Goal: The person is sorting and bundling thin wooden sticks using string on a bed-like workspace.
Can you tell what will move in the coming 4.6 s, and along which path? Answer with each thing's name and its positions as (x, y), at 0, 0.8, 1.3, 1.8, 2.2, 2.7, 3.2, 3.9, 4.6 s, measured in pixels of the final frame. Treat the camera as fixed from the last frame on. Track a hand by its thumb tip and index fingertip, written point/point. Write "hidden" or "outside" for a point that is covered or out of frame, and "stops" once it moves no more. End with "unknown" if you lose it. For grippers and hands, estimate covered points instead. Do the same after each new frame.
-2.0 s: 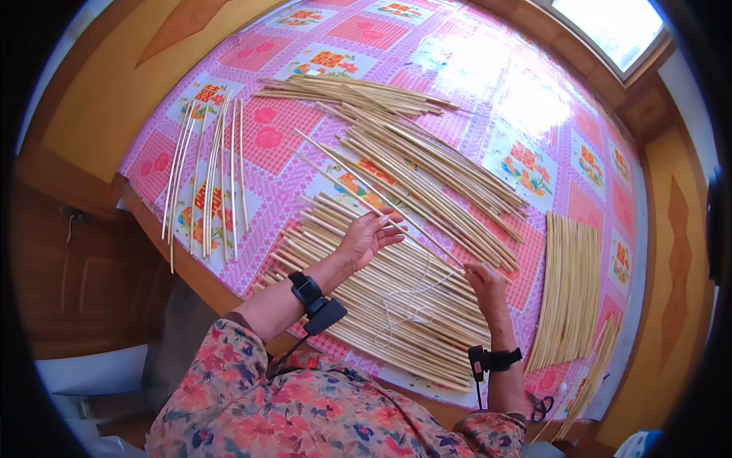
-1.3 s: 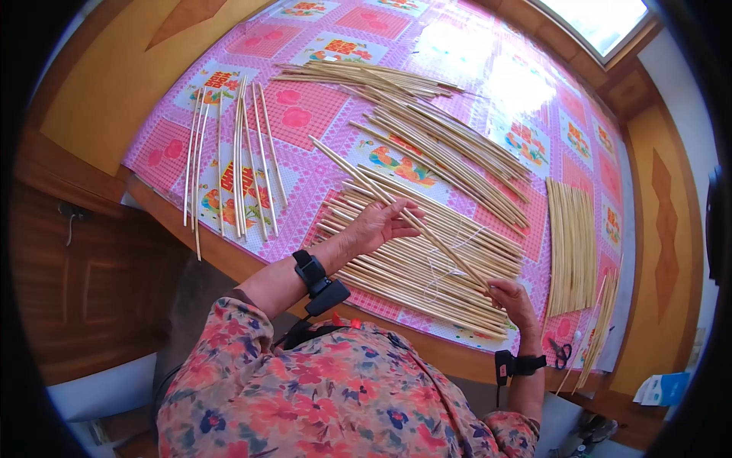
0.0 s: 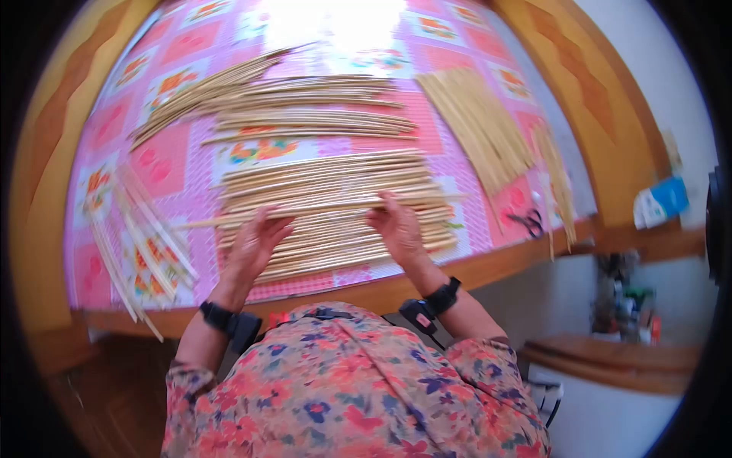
thin wooden stick: (324, 211) (307, 200) (319, 202) (325, 202) (300, 194) (302, 209) (313, 202) (308, 178) (328, 187)
thin wooden stick: (324, 206) (304, 197) (318, 199) (325, 199) (299, 190) (301, 204) (478, 17) (306, 173) (328, 183)
left hand: (263, 206)/(278, 204) (226, 203)/(236, 193) (230, 201)/(239, 193) (268, 198)/(282, 194) (280, 188)/(292, 185) (322, 211)/(334, 203) (310, 194)/(325, 190) (272, 177)/(285, 165) (260, 191)/(272, 184)
right hand: (392, 195)/(383, 192) (426, 194)/(419, 191) (427, 193)/(424, 195) (410, 191)/(405, 192) (368, 205)/(366, 215) (298, 200)/(300, 191) (473, 13)/(472, 8) (394, 151)/(384, 161) (414, 173)/(399, 170)

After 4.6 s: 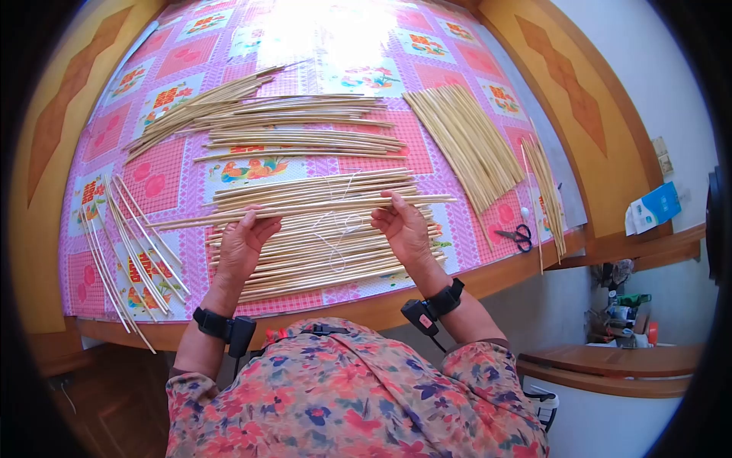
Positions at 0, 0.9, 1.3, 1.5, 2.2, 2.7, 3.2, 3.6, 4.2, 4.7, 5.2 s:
thin wooden stick: (315, 208) (290, 218) (293, 224) (291, 224) (317, 230) (297, 230) (287, 223) (298, 220) (317, 179) (302, 172) (315, 172)
thin wooden stick: (315, 205) (288, 215) (290, 220) (290, 221) (317, 226) (296, 227) (285, 220) (297, 217) (316, 176) (301, 170) (314, 169)
left hand: (249, 211)/(260, 205) (257, 215)/(265, 209) (262, 219)/(269, 216) (264, 220)/(273, 218) (265, 226)/(273, 222) (269, 224)/(276, 222) (274, 216)/(280, 213) (274, 213)/(282, 209) (293, 218)/(293, 208) (309, 205)/(305, 178) (312, 201)/(306, 174)
right hand: (398, 194)/(384, 191) (409, 211)/(400, 207) (407, 212)/(400, 210) (407, 214)/(399, 211) (401, 214)/(391, 214) (404, 218)/(393, 217) (331, 226)/(324, 212) (319, 221)/(312, 207) (326, 177)/(323, 171) (317, 170)/(314, 166) (316, 172)/(312, 166)

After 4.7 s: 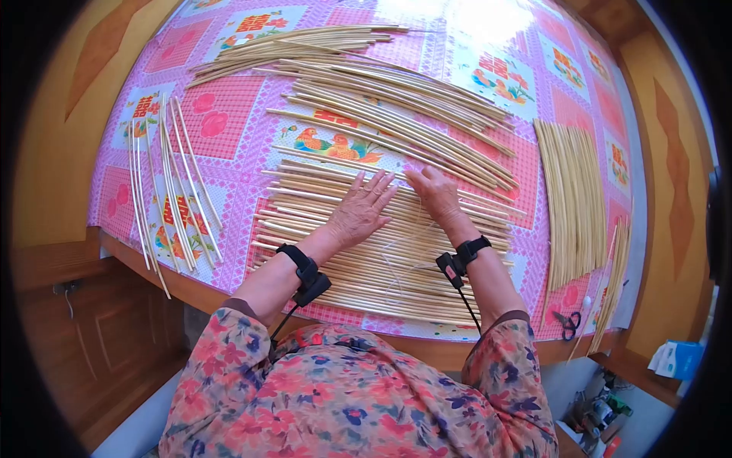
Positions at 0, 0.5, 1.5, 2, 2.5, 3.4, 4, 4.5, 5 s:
thin wooden stick: (398, 179) (413, 182) (396, 176) (396, 178) (398, 179) (406, 176) (415, 189) (391, 206) (348, 204)
thin wooden stick: (398, 175) (413, 179) (395, 173) (395, 174) (398, 176) (406, 173) (416, 186) (392, 202) (346, 201)
white string with needle: (398, 250) (398, 250) (398, 250) (398, 250) (402, 252) (406, 244) (417, 254) (415, 268) (418, 247)
right hand: (416, 182)/(414, 175) (414, 182)/(411, 174) (404, 181)/(401, 172) (407, 181)/(404, 169) (411, 182)/(412, 175) (418, 177)/(418, 172) (425, 195)/(424, 189) (445, 231)/(448, 218) (464, 207)/(464, 208)

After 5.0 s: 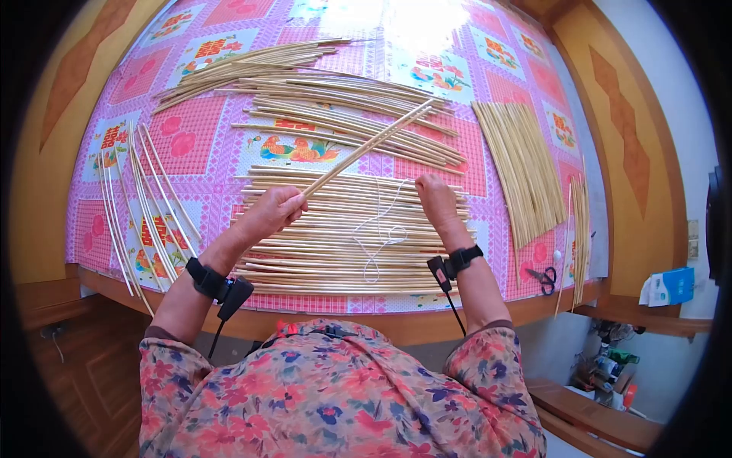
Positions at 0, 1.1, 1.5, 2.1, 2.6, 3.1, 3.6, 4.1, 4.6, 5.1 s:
thin wooden stick: (315, 188) (345, 202) (350, 234) (330, 245) (328, 246) (332, 249) (338, 256) (339, 262) (341, 265) (350, 249)
thin wooden stick: (312, 185) (342, 200) (347, 232) (327, 243) (325, 244) (329, 246) (335, 253) (338, 259) (340, 262) (350, 247)
white string with needle: (383, 227) (371, 251) (374, 279) (364, 278) (384, 260) (387, 258) (380, 261) (358, 280) (355, 286) (361, 278)
left hand: (305, 194)/(303, 210) (340, 201)/(344, 218) (339, 236)/(346, 254) (319, 242)/(329, 260) (316, 243)/(327, 264) (319, 249)/(330, 267) (329, 257)/(338, 269) (335, 265)/(339, 279) (335, 269)/(339, 281) (340, 258)/(339, 261)
right hand: (417, 181)/(417, 182) (374, 216)/(375, 215) (359, 249)/(353, 240) (351, 267)/(342, 253) (352, 273)/(336, 253) (353, 278)/(337, 257) (354, 278)/(345, 263) (354, 277)/(345, 270) (353, 274)/(347, 269) (360, 253)/(355, 251)

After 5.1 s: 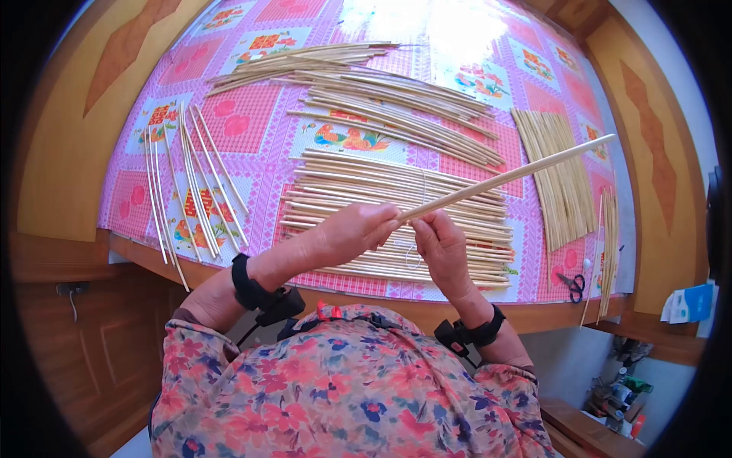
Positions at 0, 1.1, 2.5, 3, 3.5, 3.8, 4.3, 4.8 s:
thin wooden stick: (406, 216) (412, 211) (409, 182) (411, 206) (400, 165) (404, 156) (409, 149) (402, 152)
thin wooden stick: (406, 214) (412, 208) (409, 180) (410, 205) (400, 163) (403, 155) (408, 148) (401, 151)
white string with needle: (413, 246) (406, 242) (414, 230) (434, 205) (469, 146) (410, 190) (411, 182) (456, 115)
left hand: (397, 222)/(394, 227) (395, 222)/(394, 219) (418, 184)/(405, 184) (406, 213)/(405, 213) (402, 170)/(396, 171) (411, 160)/(405, 160) (414, 150)/(407, 151) (409, 152)/(401, 153)
right hand: (414, 221)/(409, 219) (403, 204)/(398, 208) (426, 169)/(434, 170) (479, 103)/(470, 110) (550, 55)/(551, 68) (429, 149)/(428, 146) (433, 136)/(435, 134) (501, 67)/(496, 68)

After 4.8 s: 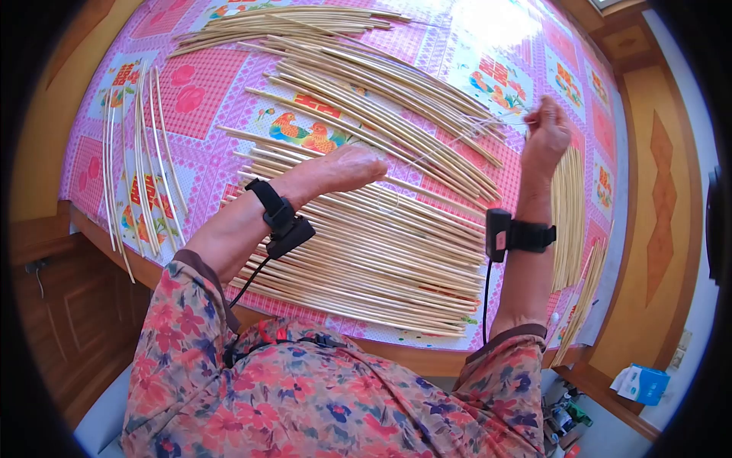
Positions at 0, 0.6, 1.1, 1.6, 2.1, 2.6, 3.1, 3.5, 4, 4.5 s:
thin wooden stick: (372, 174) (376, 166) (378, 170) (375, 176) (375, 179) (375, 178) (371, 179) (386, 184) (390, 183) (376, 178)
thin wooden stick: (372, 172) (376, 164) (377, 168) (375, 174) (375, 175) (375, 175) (371, 176) (387, 182) (391, 180) (376, 175)
white string with needle: (457, 140) (429, 139) (424, 144) (423, 143) (421, 146) (420, 148) (417, 143) (431, 147) (435, 148) (428, 149)
left hand: (381, 174)/(372, 172) (385, 176)/(377, 173) (383, 171)/(376, 168) (380, 178)/(374, 174) (381, 173)/(386, 167) (380, 195)/(393, 176) (382, 206)/(389, 179) stops
right hand: (541, 96)/(533, 95) (399, 176)/(398, 168) (433, 134)/(433, 137) (455, 118)/(448, 121) (446, 117)/(439, 118) (441, 108)/(434, 112) (437, 108)/(430, 110) (414, 165)/(416, 162) (409, 185)/(412, 182) (410, 182)/(411, 181)

